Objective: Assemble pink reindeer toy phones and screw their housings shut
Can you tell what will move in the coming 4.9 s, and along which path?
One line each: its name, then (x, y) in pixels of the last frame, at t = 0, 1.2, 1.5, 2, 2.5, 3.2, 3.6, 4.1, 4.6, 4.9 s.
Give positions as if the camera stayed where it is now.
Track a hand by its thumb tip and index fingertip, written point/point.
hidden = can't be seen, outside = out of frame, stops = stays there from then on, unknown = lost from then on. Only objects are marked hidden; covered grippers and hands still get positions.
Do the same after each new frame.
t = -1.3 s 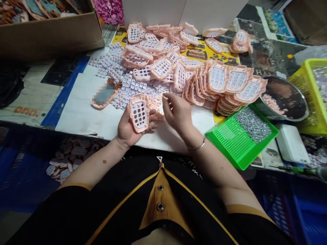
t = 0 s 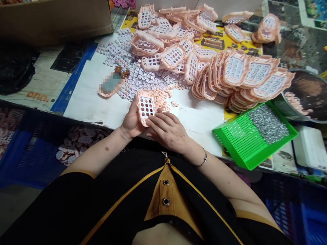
pink toy phone housing: (146, 108) (146, 108) (146, 108) (147, 111) (146, 109) (236, 58) (238, 61) stops
pink toy phone housing: (173, 57) (173, 57) (173, 57) (173, 57) (173, 57) (173, 57) (174, 56) (165, 51) (161, 104) (158, 107)
white keypad button sheet: hidden (165, 84) (164, 92) (147, 106) (146, 107) (237, 57) (238, 61) stops
left hand: (135, 94)/(154, 96) (133, 92)/(153, 99) (133, 93)/(153, 98) (139, 95)/(154, 98) (140, 98)/(154, 101) (186, 98)/(186, 87) (170, 68)/(168, 60) (177, 59)/(160, 30) (157, 91)/(166, 93) (152, 94)/(164, 98)
right hand: (148, 132)/(144, 123) (170, 80)/(173, 83) (171, 93)/(172, 93) (153, 119)/(147, 118) (147, 131)/(141, 118) (226, 74)/(222, 67) (179, 93)/(176, 88) (170, 72)/(165, 69) (177, 105)/(173, 109) (172, 111)/(165, 111)

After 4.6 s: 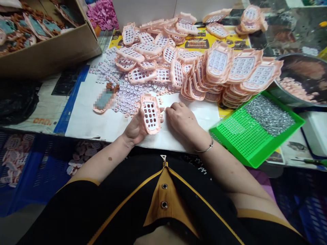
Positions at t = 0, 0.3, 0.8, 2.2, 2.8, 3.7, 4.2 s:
pink toy phone housing: (151, 114) (149, 117) (147, 117) (137, 122) (140, 125) (143, 122) (146, 125)
white keypad button sheet: hidden hidden hidden (147, 100) (151, 117) (144, 129) (145, 125)
left hand: (143, 104)/(155, 102) (140, 106)/(154, 106) (138, 108)/(155, 111) (122, 124)/(141, 114) (125, 129)/(148, 116) (134, 116)/(147, 113) (134, 123)/(149, 115)
right hand: (170, 111)/(167, 115) (162, 120)/(156, 119) (155, 138)/(146, 136) (155, 98)/(159, 100) (153, 117)/(153, 106) (154, 130)/(145, 130) (156, 125)/(145, 125)

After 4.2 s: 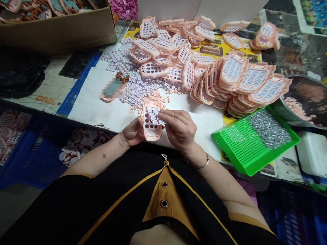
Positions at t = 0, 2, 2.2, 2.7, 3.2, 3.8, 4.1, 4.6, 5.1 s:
pink toy phone housing: (152, 119) (257, 75) stops
pink toy phone housing: hidden hidden hidden (156, 58) (170, 59) (155, 81) (158, 81) (153, 81) (151, 78)
white keypad button sheet: (155, 116) (257, 75) stops
right hand: (164, 119)/(153, 118) (167, 90)/(164, 81) (157, 75)/(155, 71) (169, 61)/(165, 62) (164, 82)/(159, 93) (167, 87)/(162, 87) (157, 97)/(152, 98) (152, 109)/(149, 96) (179, 84)/(177, 75)

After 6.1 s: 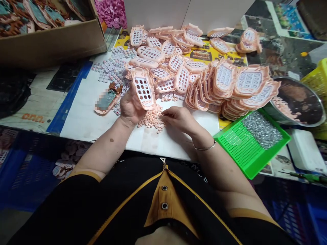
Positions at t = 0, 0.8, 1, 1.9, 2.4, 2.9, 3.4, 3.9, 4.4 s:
pink toy phone housing: (144, 89) (145, 93) (147, 94) (151, 97) (154, 97) (156, 99) (256, 56) (244, 75) (244, 75)
white keypad button sheet: (173, 97) (169, 93) (171, 88) (168, 92) (158, 94) (155, 95) (256, 56) (244, 75) (244, 75)
left hand: (132, 79)/(147, 79) (135, 80)/(149, 82) (138, 80)/(149, 83) (146, 85)/(156, 90) (152, 90)/(155, 89) (152, 89)/(160, 90) (154, 89)/(161, 88) (153, 84)/(153, 72) (131, 51)/(122, 57)
right hand: (162, 114)/(160, 113) (173, 91)/(170, 95) (179, 87)/(177, 90) (167, 99)/(169, 90) (169, 99)/(164, 97) (151, 120)/(148, 107) (240, 72)/(235, 69) (200, 95)/(197, 93) (171, 109)/(167, 107)

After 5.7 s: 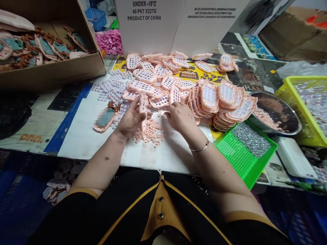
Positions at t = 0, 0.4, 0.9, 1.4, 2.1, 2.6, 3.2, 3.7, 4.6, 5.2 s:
pink toy phone housing: (143, 111) (135, 109) (143, 116) (142, 116) (138, 110) (139, 111) (136, 108) (140, 110) (146, 117) (193, 87)
white keypad button sheet: hidden hidden hidden hidden hidden hidden hidden (164, 106) (146, 114) (193, 86)
left hand: (148, 114)/(147, 96) (123, 93)/(142, 98) (135, 106)/(153, 110) (136, 106)/(154, 108) (123, 95)/(143, 96) (131, 102)/(147, 102) (124, 94)/(138, 92) (131, 99)/(144, 97) (139, 116)/(153, 105) (134, 101)/(152, 98)
right hand: (165, 111)/(164, 114) (162, 115)/(159, 119) (149, 126)/(142, 127) (151, 134)/(141, 124) (161, 111)/(160, 116) (157, 130)/(144, 121) (162, 116)/(158, 112) (170, 108)/(168, 111) (144, 135)/(142, 119) (188, 105)/(182, 99)

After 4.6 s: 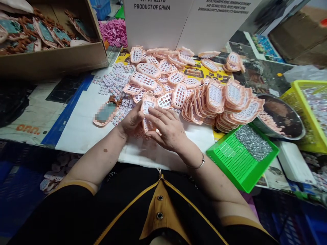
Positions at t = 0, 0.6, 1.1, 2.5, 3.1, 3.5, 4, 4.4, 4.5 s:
pink toy phone housing: (149, 113) (201, 83) (223, 89) (216, 94) stops
pink toy phone housing: hidden hidden hidden (153, 123) (143, 120) (146, 121) (147, 122) (146, 119) (146, 119)
white keypad button sheet: (149, 110) (202, 82) (223, 89) (216, 94) stops
left hand: (142, 111)/(156, 101) (137, 95)/(155, 94) (153, 92)/(152, 85) (143, 100)/(161, 110) (125, 98)/(148, 101) (135, 100)/(157, 109) (137, 101)/(157, 111) (134, 100)/(156, 107) (134, 100)/(154, 107)
right hand: (145, 132)/(144, 115) (193, 103)/(187, 96) (211, 101)/(211, 93) (164, 119)/(154, 110) (171, 121)/(169, 121) (147, 125)/(152, 127) (154, 122)/(145, 120) (155, 127)/(149, 126) (162, 123)/(157, 120)

